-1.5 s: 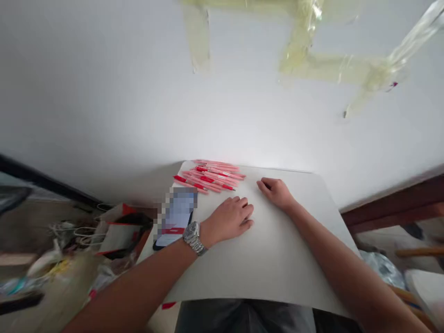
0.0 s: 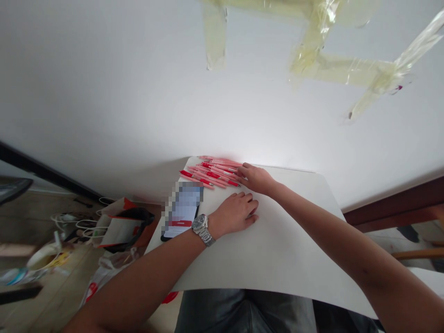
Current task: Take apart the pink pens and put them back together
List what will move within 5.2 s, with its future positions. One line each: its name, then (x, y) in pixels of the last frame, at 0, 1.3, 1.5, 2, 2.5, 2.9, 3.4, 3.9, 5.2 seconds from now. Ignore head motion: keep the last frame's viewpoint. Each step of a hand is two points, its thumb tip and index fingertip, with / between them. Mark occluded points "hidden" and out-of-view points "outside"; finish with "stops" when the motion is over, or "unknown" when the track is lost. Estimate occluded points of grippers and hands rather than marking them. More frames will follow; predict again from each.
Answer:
pink pen barrel: (232, 173) (261, 179) (254, 183) (254, 190) stops
left hand: (257, 217)/(252, 213) (260, 196)/(257, 188) (258, 193)/(255, 188) (257, 192)/(258, 192) (255, 188)/(256, 188) (251, 185)/(252, 185) (250, 184)/(250, 187) (251, 186)/(249, 187) (258, 190)/(255, 188)
right hand: (237, 178)/(240, 178) (271, 191)/(271, 193) (269, 195)/(269, 196) (267, 200)/(267, 201) (268, 199)/(267, 195) (270, 196)/(268, 194) (273, 194)/(270, 190) (275, 193)/(274, 190) (276, 193)/(272, 193)

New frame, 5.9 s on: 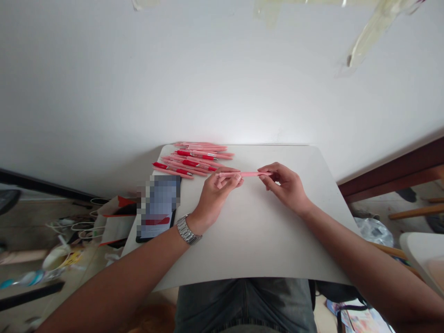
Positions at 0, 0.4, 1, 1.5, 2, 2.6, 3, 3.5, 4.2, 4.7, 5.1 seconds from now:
pink pen barrel: (239, 174) (242, 176) (244, 185) (247, 187) (247, 189) (245, 190) (245, 191) (244, 190) (248, 192) (243, 186) (241, 183)
left hand: (240, 176)/(239, 174) (243, 180)/(242, 173) (249, 187)/(249, 186) (252, 190)/(250, 191) (253, 190)/(253, 197) (254, 190)/(254, 198) (253, 190)/(249, 202) (251, 188)/(245, 200) (253, 191)/(249, 210) (248, 188)/(249, 191) (245, 186)/(246, 185)
right hand: (262, 177)/(260, 174) (263, 178)/(262, 175) (262, 177)/(260, 176) (261, 176)/(256, 181) (263, 178)/(257, 182) (263, 180)/(255, 184) (261, 182)/(253, 188) (259, 178)/(252, 184) (262, 178)/(254, 187) (259, 178)/(257, 180) (259, 177)/(258, 179)

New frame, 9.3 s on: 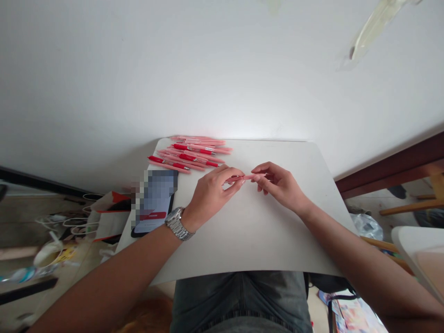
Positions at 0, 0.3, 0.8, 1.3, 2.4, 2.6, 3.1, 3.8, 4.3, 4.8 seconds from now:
pink pen barrel: (237, 179) (237, 179) (237, 180) (237, 179) (229, 179) stops
pink pen grip section: hidden hidden hidden hidden (262, 171) (267, 168) (268, 167) (273, 159) (262, 167) (263, 165)
right hand: (255, 177)/(254, 175) (255, 178)/(254, 177) (254, 177)/(253, 181) (255, 180)/(254, 176) (262, 172)/(265, 171) (267, 167)/(269, 168) (267, 167)/(269, 168) (274, 160)/(274, 159) (261, 169)/(261, 167) (261, 170)/(260, 162)

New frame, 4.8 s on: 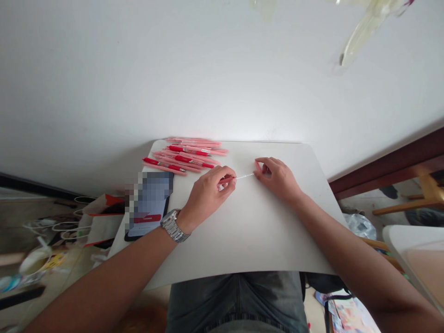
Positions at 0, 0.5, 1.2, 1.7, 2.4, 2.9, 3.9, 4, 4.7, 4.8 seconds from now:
small metal pen spring: hidden hidden (251, 176) (255, 174) (263, 168) (264, 170) hidden hidden hidden hidden
right hand: (257, 171)/(255, 164) (256, 171)/(253, 166) (253, 182)/(250, 173) (258, 177)/(255, 176) (264, 168)/(263, 168) (264, 170)/(262, 166) (265, 171)/(262, 166) stops

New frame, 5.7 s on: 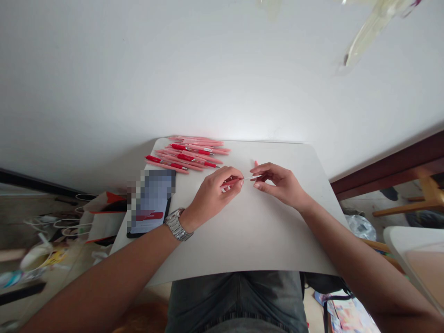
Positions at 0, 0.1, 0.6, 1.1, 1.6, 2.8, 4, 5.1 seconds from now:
pink pen barrel: (231, 183) (233, 184) (231, 183) (230, 180) (231, 179) (241, 176) (248, 178) (246, 179)
white ink refill: (250, 179) (253, 179) (263, 168) (261, 181) (249, 171) (249, 171) hidden hidden
left hand: (242, 181)/(242, 183) (244, 183)/(244, 185) (240, 181)/(242, 181) (239, 179)/(241, 179) (240, 179)/(242, 179) (238, 172)/(237, 170) (241, 187)/(240, 190) (240, 189)/(240, 187)
right hand: (256, 187)/(252, 173) (254, 186)/(251, 177) (272, 164)/(272, 165) (258, 172)/(258, 169) (250, 174)/(251, 174) (247, 185)/(245, 183) (252, 176)/(245, 167) (249, 177)/(244, 171)

